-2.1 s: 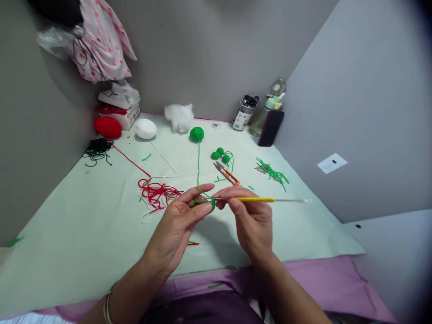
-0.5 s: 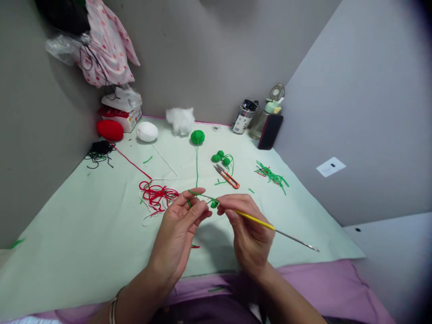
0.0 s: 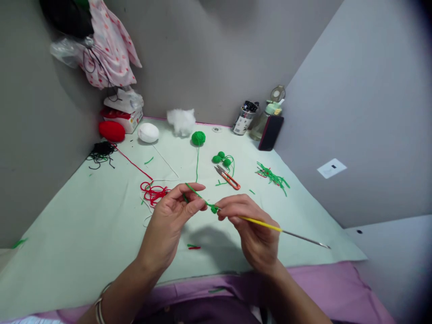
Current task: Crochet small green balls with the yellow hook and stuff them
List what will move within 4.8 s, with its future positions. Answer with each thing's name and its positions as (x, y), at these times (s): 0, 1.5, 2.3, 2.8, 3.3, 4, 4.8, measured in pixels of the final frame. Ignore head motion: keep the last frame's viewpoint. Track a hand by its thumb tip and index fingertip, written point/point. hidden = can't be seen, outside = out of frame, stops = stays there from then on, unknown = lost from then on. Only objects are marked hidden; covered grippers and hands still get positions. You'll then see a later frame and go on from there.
yellow-handled crochet hook: (263, 224) (271, 242) (267, 258) (244, 257) (268, 216) (260, 205) (262, 211)
left hand: (206, 196)/(204, 188) (208, 197)/(203, 189) (212, 199)/(210, 188) (216, 205)/(212, 186) (222, 206)/(214, 185) (220, 208)/(217, 186) (217, 205)/(215, 188)
right hand: (230, 215)/(219, 218) (232, 225)/(219, 224) (228, 229)/(217, 223) (224, 220)/(213, 212) (228, 212)/(217, 208) (232, 204)/(224, 202) (233, 205)/(223, 206)

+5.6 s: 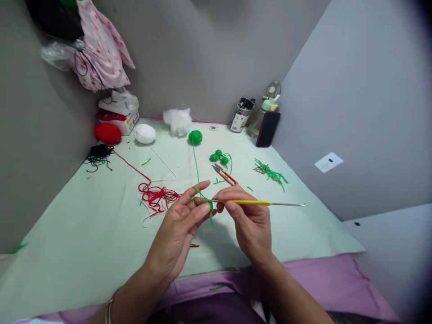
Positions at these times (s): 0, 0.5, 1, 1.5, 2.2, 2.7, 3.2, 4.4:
yellow-handled crochet hook: (254, 202) (256, 195) (255, 197) (259, 202) (228, 254) (254, 214) (254, 208) (259, 197)
right hand: (224, 202)/(216, 201) (237, 195)/(230, 196) (230, 197)/(224, 198) (229, 204)/(218, 204) (215, 219)/(201, 214) (220, 209)/(210, 204) (224, 201)/(215, 202) (232, 202)/(222, 201)

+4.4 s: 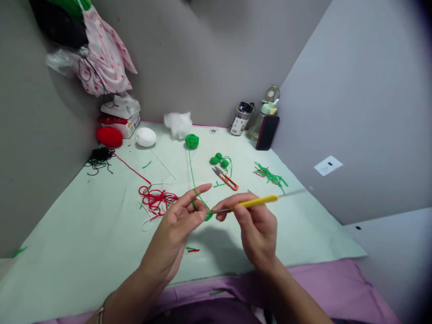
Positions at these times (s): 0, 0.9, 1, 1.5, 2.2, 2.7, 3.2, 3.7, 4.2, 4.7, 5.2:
yellow-handled crochet hook: (259, 202) (242, 245) (264, 211) (253, 194) (264, 222) (262, 199) (257, 216) (259, 210) (253, 208) (260, 232) (257, 214)
small green crochet piece: (209, 215) (210, 206) (206, 206) (214, 212) (208, 206) (213, 212) (216, 209) (212, 208) (213, 213) (211, 209) (216, 212)
left hand: (210, 207)/(209, 186) (212, 202)/(212, 190) (209, 201)/(209, 192) (213, 205)/(212, 189) (209, 204)/(209, 190) (214, 209)/(210, 189) (218, 207)/(213, 188) (214, 205)/(210, 188) (214, 208)/(210, 188) (211, 206)/(206, 186) (218, 210)/(215, 191)
right hand: (233, 206)/(222, 206) (222, 215)/(210, 210) (231, 207)/(222, 204) (237, 200)/(226, 203) (231, 214)/(220, 209) (240, 201)/(230, 204) (223, 211)/(213, 207) (230, 204)/(224, 201) (232, 207)/(225, 207) (227, 217)/(215, 211) (229, 209)/(220, 208)

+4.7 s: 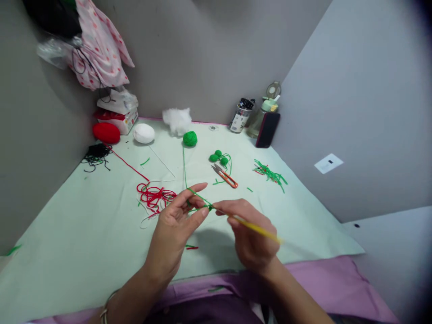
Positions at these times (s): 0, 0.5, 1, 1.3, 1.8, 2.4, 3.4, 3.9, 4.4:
yellow-handled crochet hook: (260, 230) (256, 212) (261, 202) (255, 206) (255, 202) (263, 202) (260, 233) (259, 234) (256, 210)
left hand: (210, 204)/(205, 184) (217, 208)/(214, 188) (210, 202)/(209, 188) (215, 204)/(214, 189) (216, 206)/(215, 188) (212, 204)/(209, 188) (209, 210)/(208, 196) (213, 207)/(211, 186) (216, 209)/(214, 190)
right hand: (226, 215)/(214, 208) (228, 207)/(219, 206) (235, 203)/(227, 201) (229, 204)/(220, 202) (232, 202)/(224, 201) (236, 203)/(225, 203) (226, 218)/(215, 215) (226, 219)/(216, 213) (227, 206)/(220, 206)

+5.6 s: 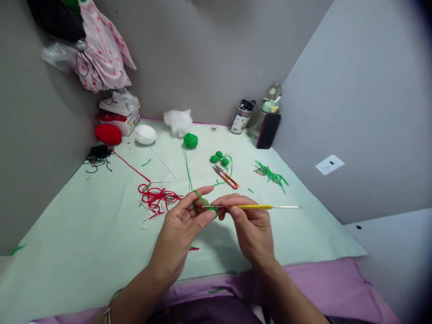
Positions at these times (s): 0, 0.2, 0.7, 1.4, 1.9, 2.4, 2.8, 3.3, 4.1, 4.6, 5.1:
yellow-handled crochet hook: (254, 207) (258, 203) (258, 203) (258, 203) (256, 211) (250, 224) (249, 222) (253, 195) (249, 209) (263, 207) (256, 210)
small green crochet piece: (213, 212) (216, 209) (214, 208) (211, 210) (211, 213) (210, 222) (209, 217) (202, 214) (209, 211) (202, 207) (203, 210)
left hand: (216, 206)/(211, 187) (211, 202)/(209, 188) (204, 200)/(207, 187) (212, 205)/(203, 178) (212, 205)/(204, 183) (210, 209)/(202, 186) (208, 207)/(198, 183) (206, 207)/(202, 187) (212, 206)/(208, 187) (205, 202)/(203, 193) (206, 204)/(202, 201)
right hand: (230, 207)/(220, 205) (236, 201)/(227, 200) (233, 202)/(223, 200) (233, 202)/(224, 203) (222, 207)/(213, 205) (216, 217)/(208, 212) (215, 214)/(207, 209) (232, 196)/(224, 204) (219, 206)/(211, 204) (234, 200)/(226, 198) (227, 204)/(218, 205)

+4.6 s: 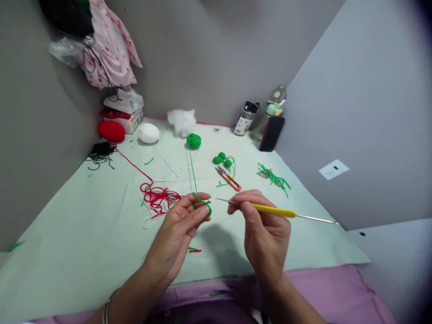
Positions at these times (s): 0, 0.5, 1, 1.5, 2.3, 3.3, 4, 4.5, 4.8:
yellow-handled crochet hook: (273, 211) (267, 214) (266, 217) (248, 259) (256, 199) (278, 230) (263, 231) (261, 204) (259, 196)
small green crochet piece: (208, 209) (209, 212) (211, 212) (217, 214) (213, 216) (211, 213) (212, 213) (212, 216) (210, 222)
left hand: (211, 203)/(209, 195) (213, 206)/(208, 203) (214, 207)/(209, 203) (222, 215)/(212, 187) (217, 214)/(211, 190) (216, 209)/(213, 189) (216, 208)/(215, 191) (218, 211)/(216, 188) (214, 217)/(221, 199)
right hand: (242, 202)/(234, 201) (235, 206)/(227, 208) (231, 209)/(223, 208) (222, 220)/(212, 211) (239, 199)/(229, 205) (235, 218)/(223, 214) (228, 214)/(216, 211) (236, 205)/(227, 207) (243, 198)/(236, 206)

